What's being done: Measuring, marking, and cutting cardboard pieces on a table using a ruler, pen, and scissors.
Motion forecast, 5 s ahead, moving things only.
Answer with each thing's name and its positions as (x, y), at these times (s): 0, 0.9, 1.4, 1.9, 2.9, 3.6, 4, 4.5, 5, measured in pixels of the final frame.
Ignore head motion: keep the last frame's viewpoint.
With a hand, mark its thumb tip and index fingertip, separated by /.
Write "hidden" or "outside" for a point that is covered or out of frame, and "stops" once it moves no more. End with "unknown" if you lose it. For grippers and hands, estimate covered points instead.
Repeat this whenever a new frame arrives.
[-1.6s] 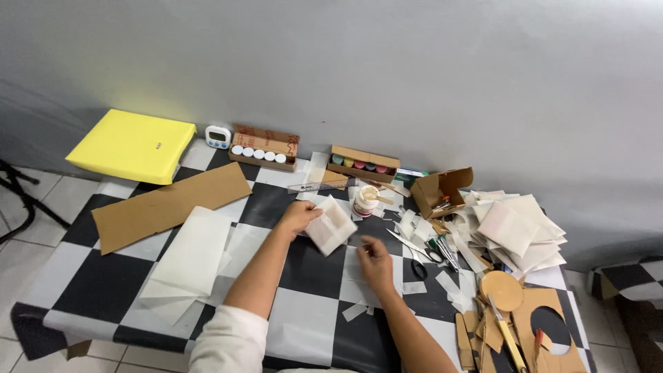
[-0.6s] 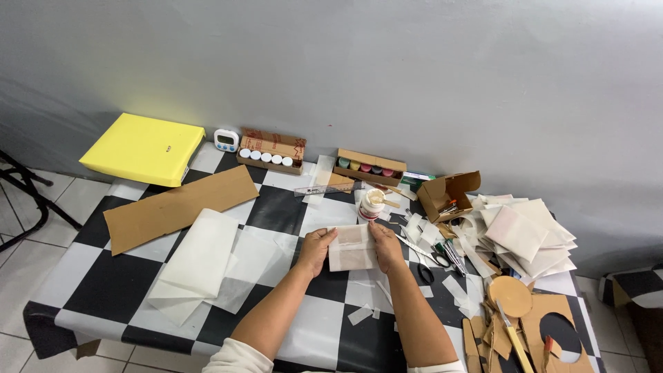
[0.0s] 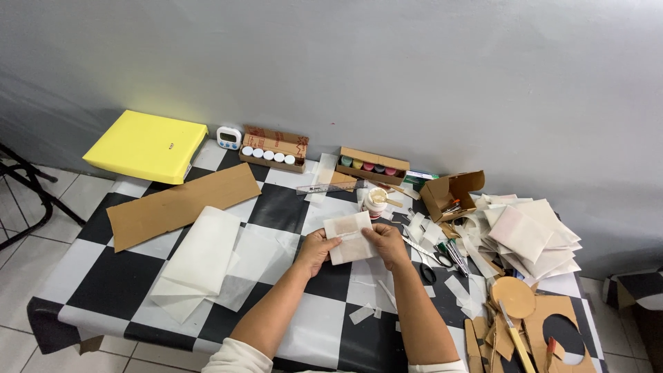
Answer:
square packet wrapped in white paper: (350, 238) (347, 240) (348, 240) (350, 235) (404, 231) (521, 228) stops
left hand: (343, 238)/(340, 235) (344, 240)/(333, 213) (345, 237)/(322, 207) (316, 215)/(315, 212) (320, 224)/(322, 223) (357, 238)/(360, 239) (361, 245)/(349, 237) (352, 247)/(339, 228) (265, 238)/(264, 228)
right hand: (361, 229)/(362, 232) (347, 236)/(355, 223) (352, 237)/(359, 215) (358, 240)/(361, 235) (423, 229)/(425, 230) (448, 227)/(457, 230) (364, 242)/(358, 238) (351, 238)/(343, 227) (261, 300)/(257, 277)

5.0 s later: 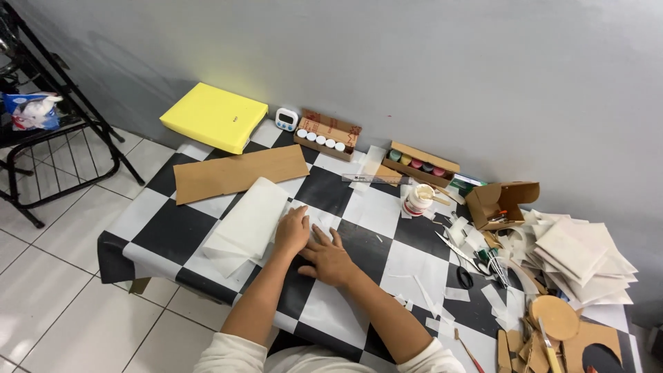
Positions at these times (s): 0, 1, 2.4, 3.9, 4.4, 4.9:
long brown cardboard strip: (241, 173) (241, 173) (241, 173) (238, 165) (240, 158) (287, 185)
long translucent white paper sheet: (261, 230) (326, 232) (302, 223) (306, 226) (304, 229) (309, 243)
left hand: (307, 216)/(306, 207) (295, 211)/(302, 203) (352, 234)/(340, 207) (297, 179)/(309, 160) (295, 160)/(297, 144) (346, 206)/(350, 194)
right hand: (297, 271)/(295, 250) (378, 251)/(380, 236) (430, 290)/(425, 282) (377, 236)/(376, 228) (376, 236)/(376, 228) (382, 211)/(376, 209)

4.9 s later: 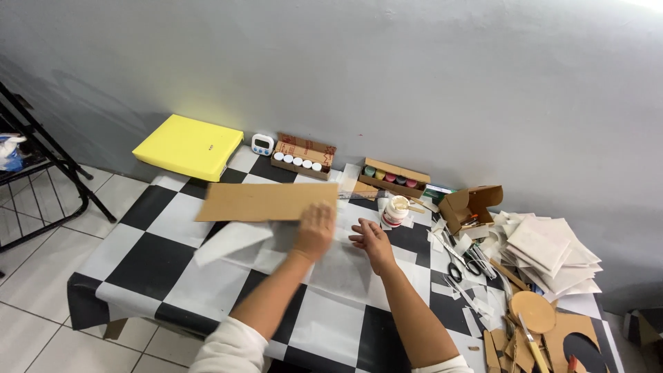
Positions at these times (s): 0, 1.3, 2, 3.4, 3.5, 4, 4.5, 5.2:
long brown cardboard strip: (269, 202) (297, 208) (318, 215) (324, 208) (323, 209) (320, 208) (319, 209) (317, 203)
long translucent white paper sheet: (295, 259) (281, 280) stops
left hand: (328, 220)/(332, 207) (306, 223)/(304, 224) (330, 228)/(328, 230) (335, 226)/(329, 217) (346, 234)/(338, 209) stops
right hand: (363, 221)/(358, 221) (354, 277)/(354, 266) (397, 243)/(397, 235) (377, 243)/(381, 234) (373, 246)/(380, 236) (373, 243)/(378, 233) (374, 242)/(377, 231) (383, 242)/(376, 229)

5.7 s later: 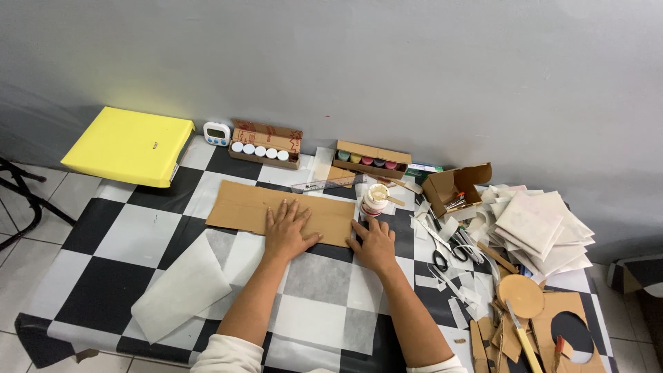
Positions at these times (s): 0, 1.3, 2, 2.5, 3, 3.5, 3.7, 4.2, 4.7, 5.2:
clear plastic ruler: (322, 183) (322, 183) (322, 183) (326, 180) (301, 195) (300, 204) (300, 204) (300, 203) (300, 203) (295, 205)
left hand: (323, 234)/(309, 210) (322, 231)/(308, 208) (320, 229)/(308, 208) (306, 180)/(308, 182) (298, 215)/(298, 214) (305, 220)/(307, 203) stops
right hand: (350, 241)/(354, 223) (348, 238)/(352, 221) (331, 231)/(332, 211) (330, 231)/(331, 209) (331, 231)/(333, 211) (329, 232)/(333, 211) (331, 233)/(334, 212) (333, 232)/(338, 217) (337, 230)/(342, 220) (338, 229)/(342, 219)

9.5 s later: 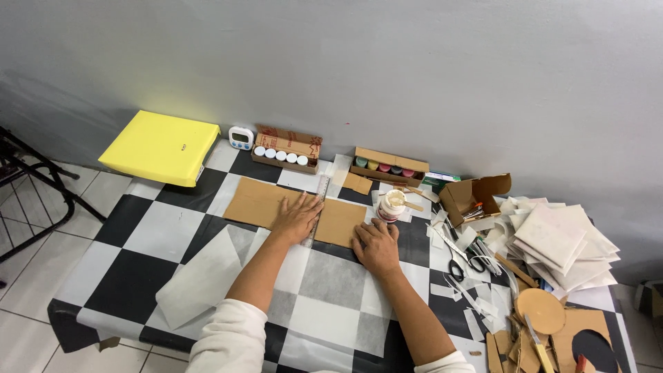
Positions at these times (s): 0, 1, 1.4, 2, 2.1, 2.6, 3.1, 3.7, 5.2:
dark pen: hidden hidden (456, 229) (369, 221) (356, 211) (343, 207) (341, 207) (349, 204) (344, 199)
right hand: (354, 239)/(356, 229) (460, 238)/(457, 235) (451, 229)/(454, 222) (355, 219)/(357, 217) (349, 211)/(349, 206) (337, 207)/(336, 203) (336, 207)/(334, 204) (344, 203)/(341, 199) (339, 201)/(338, 196)

